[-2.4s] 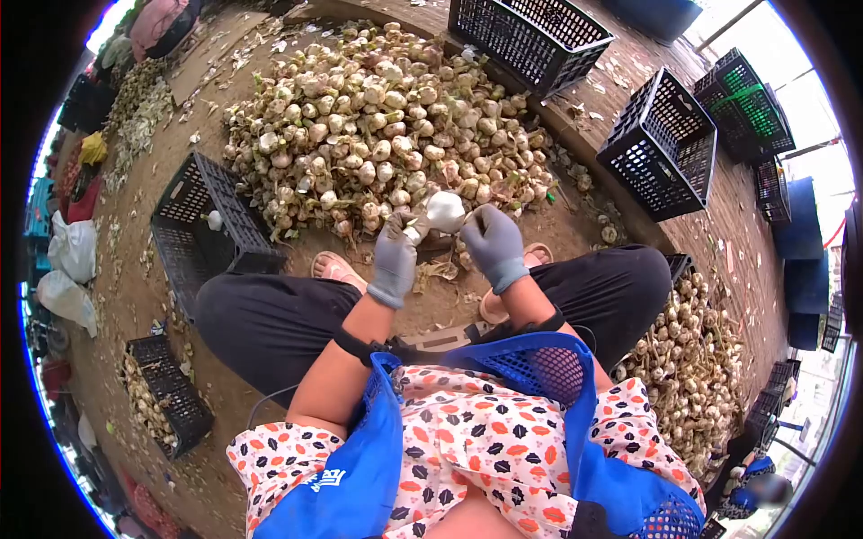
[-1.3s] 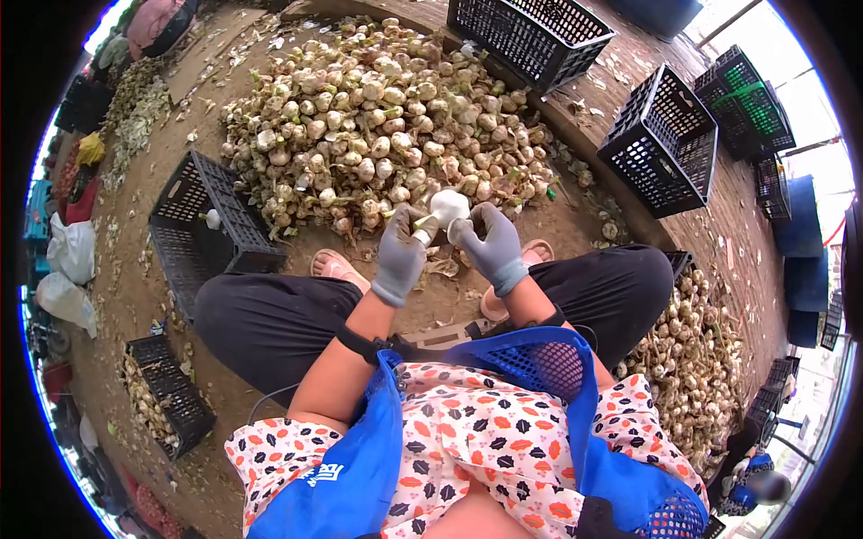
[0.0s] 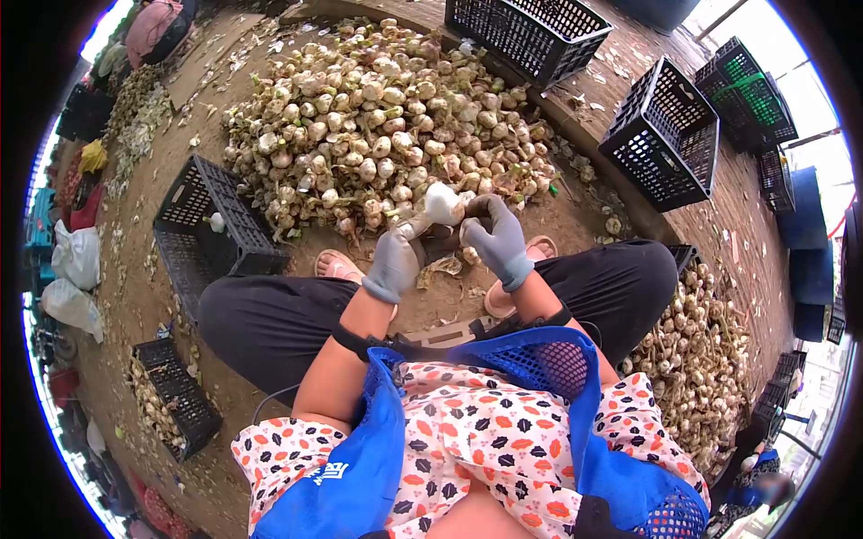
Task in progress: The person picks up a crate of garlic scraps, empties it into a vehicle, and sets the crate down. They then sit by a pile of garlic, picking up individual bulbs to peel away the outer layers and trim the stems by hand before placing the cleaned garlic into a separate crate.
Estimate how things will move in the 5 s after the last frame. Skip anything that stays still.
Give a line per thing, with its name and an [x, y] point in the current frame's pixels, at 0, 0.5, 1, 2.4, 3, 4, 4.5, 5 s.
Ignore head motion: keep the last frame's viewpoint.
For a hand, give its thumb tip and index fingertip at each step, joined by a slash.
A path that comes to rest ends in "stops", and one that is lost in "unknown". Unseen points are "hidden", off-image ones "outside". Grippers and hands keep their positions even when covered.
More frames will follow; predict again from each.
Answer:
white garlic bulb: [441, 202] [443, 203] [284, 165] hidden hidden hidden hidden hidden
garlic bulb with long pale stem: [471, 253] [471, 253] [471, 253] [464, 255] [465, 216] [459, 248] [460, 229] [443, 212]
left hand: [423, 217]/[444, 213] [424, 215]/[442, 207] [276, 186]/[288, 172] [465, 259]/[464, 253] [439, 189]/[448, 173] [440, 239]/[454, 227] [450, 244]/[456, 208] [431, 213]/[429, 206]
right hand: [465, 218]/[467, 218] [465, 220]/[469, 219] [484, 198]/[496, 183] [512, 199]/[510, 189] [449, 225]/[474, 194] [478, 205]/[454, 210] [483, 201]/[470, 192] [471, 205]/[469, 212]

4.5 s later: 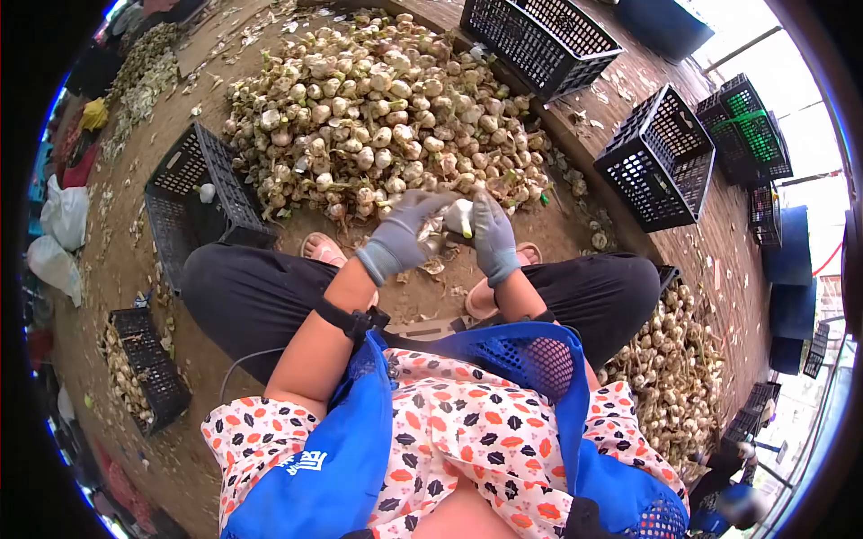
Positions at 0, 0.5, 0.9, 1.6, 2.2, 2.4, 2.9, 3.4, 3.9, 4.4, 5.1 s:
garlic bulb with long pale stem: [460, 217] [447, 197] [435, 186] [498, 205] [482, 210] [481, 215] [479, 222] [484, 216] hidden hidden hidden
garlic bulb with short green stem: hidden hidden hidden hidden hidden hidden [414, 172] [442, 194] [475, 189] [474, 211] [460, 208]
left hand: [443, 235]/[454, 200] [428, 203]/[427, 195] [403, 191]/[409, 184] [398, 228]/[391, 207] [420, 189]/[432, 182] [421, 183]/[431, 181] [407, 199]/[422, 188] [436, 195]/[432, 185] [440, 174]/[455, 162] [456, 190]/[468, 171] [435, 203]/[446, 173]
right hand: [479, 198]/[467, 189] [468, 200]/[465, 207] [501, 197]/[500, 205] [504, 191]/[503, 189] [476, 211]/[481, 198] [472, 215]/[476, 203] [465, 226]/[467, 209] [468, 217]/[467, 211] [466, 205]/[487, 172] [463, 221]/[491, 201] [452, 229]/[476, 189]

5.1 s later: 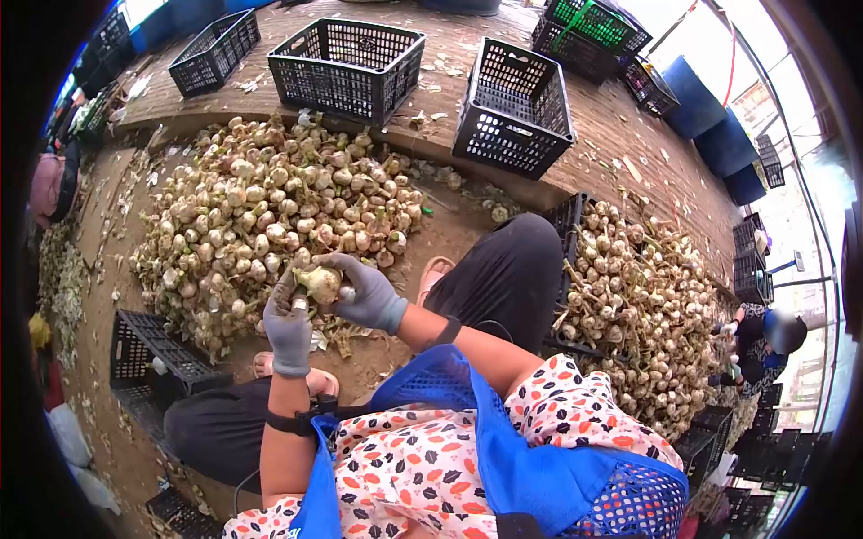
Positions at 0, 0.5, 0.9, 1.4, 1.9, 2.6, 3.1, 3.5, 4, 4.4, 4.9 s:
garlic bulb with long pale stem: hidden [352, 306] [360, 345] [357, 308] [358, 320] [357, 298] hidden hidden hidden hidden hidden
garlic bulb with short green stem: [322, 284] [348, 269] [363, 320] [354, 283] [357, 315] [344, 277] [227, 278] [144, 367] [170, 404] stops
garlic bulb with green stem: hidden hidden hidden hidden hidden hidden hidden hidden hidden [294, 286] [314, 278]
left hand: [302, 291]/[296, 262] [313, 306]/[325, 289] [286, 305]/[292, 293] [313, 306]/[313, 291] [306, 295]/[305, 290] [309, 295]/[304, 284] [200, 294]/[196, 291] [174, 307]/[160, 293] [301, 273]/[303, 251] [300, 278]/[292, 272] [288, 275]/[289, 264]
right hand: [325, 305]/[323, 261] [338, 256]/[324, 270] [334, 300]/[323, 341] [327, 284]/[323, 294] [329, 308]/[322, 318] [344, 272]/[345, 283] [341, 322]/[349, 312] [332, 341]/[337, 333] [333, 336]/[336, 327] [334, 322]/[338, 312] [312, 290]/[315, 259]

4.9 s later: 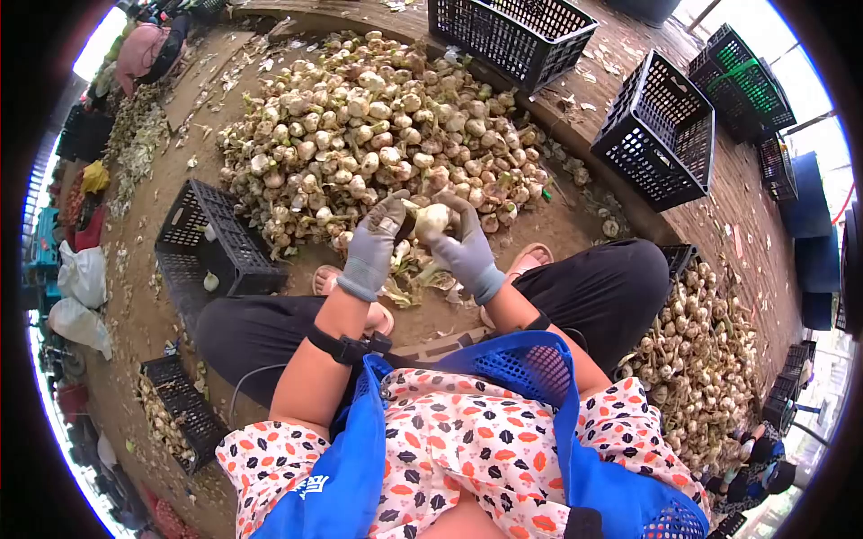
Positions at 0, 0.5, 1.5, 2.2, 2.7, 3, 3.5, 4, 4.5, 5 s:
garlic bulb with long pale stem: hidden hidden [442, 268] [449, 272] [454, 274] [448, 319] [454, 287] [460, 256] [482, 244] [500, 234]
garlic bulb with green stem: [431, 222] [434, 233] [434, 220] [439, 227] [439, 239] [426, 300] [434, 218] [417, 218] [428, 220] [377, 210]
left hand: [405, 209]/[409, 197] [408, 219]/[404, 192] [412, 227]/[412, 212] [411, 227]/[410, 198] [406, 256]/[418, 252] [405, 246]/[414, 240] [426, 250]/[414, 219] [395, 234]/[394, 224] [415, 242]/[414, 232] [353, 227]/[381, 205]
right hand: [426, 235]/[439, 204] [423, 251]/[440, 222] [432, 230]/[432, 204] [424, 249]/[450, 207] [442, 227]/[425, 236] [427, 280]/[417, 307] [438, 235]/[441, 213] [461, 218]/[450, 220] [439, 231]/[455, 238] [500, 197]/[504, 191]

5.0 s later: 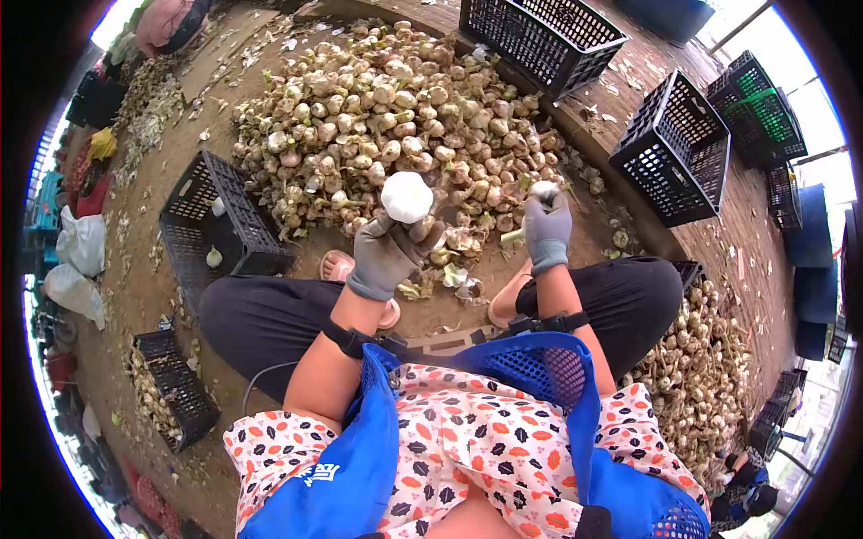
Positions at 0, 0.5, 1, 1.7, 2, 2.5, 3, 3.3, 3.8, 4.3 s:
garlic bulb with long pale stem: [523, 233] [496, 240] [492, 239] [485, 235] [485, 247] [484, 269] [482, 294] [472, 326] [473, 260] [482, 263]
garlic bulb with green stem: [406, 197] [212, 174] [216, 229] stops
garlic bulb with green stem: hidden hidden hidden [484, 196] [464, 218] [467, 229] [451, 259] [436, 305] [459, 222] [426, 205]
left hand: [382, 211]/[412, 191] [201, 186]/[204, 184] [406, 175]/[409, 150] [452, 194]/[473, 178] [444, 194]/[453, 176] [436, 223]/[439, 191] [423, 233]/[432, 227] [405, 226]/[405, 209] [439, 227]/[438, 210] [400, 213]/[421, 204]
right hand: [527, 197]/[531, 191] [498, 205]/[495, 208] [494, 209]/[495, 201] [505, 188]/[471, 190] [460, 237]/[477, 199] [459, 254]/[480, 205] [464, 245]/[444, 265] [442, 296]/[427, 317] [479, 219]/[466, 224] [485, 223]/[466, 221]

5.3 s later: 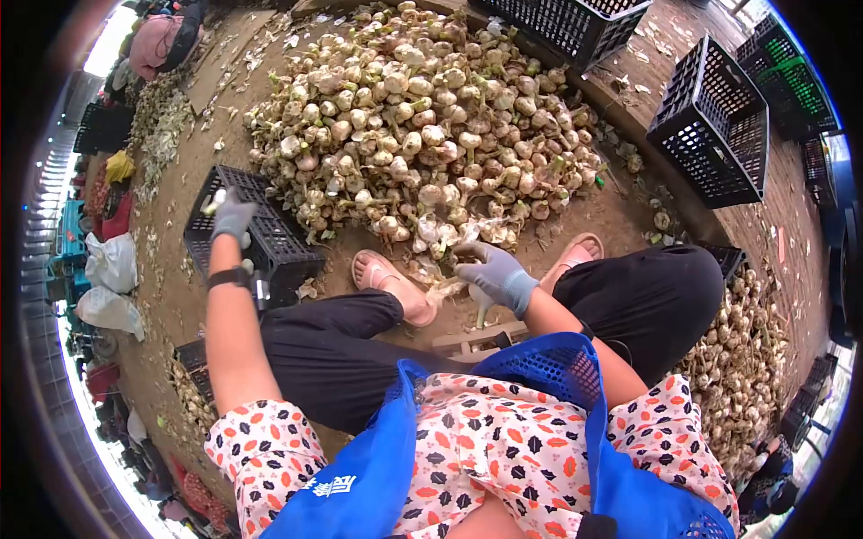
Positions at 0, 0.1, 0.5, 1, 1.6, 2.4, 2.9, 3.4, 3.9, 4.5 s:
garlic bulb with long pale stem: [481, 294] [483, 291] [486, 288] [492, 292] [499, 288] [512, 281] [487, 330] [514, 273] [520, 256] [525, 240]
garlic bulb with long green stem: hidden hidden hidden [406, 202] [483, 235] [488, 236] [457, 294] [465, 218] [467, 226] [228, 209]
left hand: [252, 207]/[231, 188] [305, 177]/[296, 156] [394, 189]/[394, 169] [410, 209]/[405, 194] [458, 222]/[462, 200] [454, 258]/[477, 256] [426, 266]/[418, 233] [435, 221]/[444, 215] [437, 232]/[453, 232] [225, 216]/[231, 218]
right hand: [455, 265]/[458, 268] [460, 255]/[458, 255] [461, 254]/[466, 261] [465, 267]/[467, 264] [471, 248]/[499, 208] [514, 221]/[483, 222] [468, 281]/[451, 306] [530, 210]/[512, 232] [480, 236]/[487, 215] [548, 203]/[531, 201]

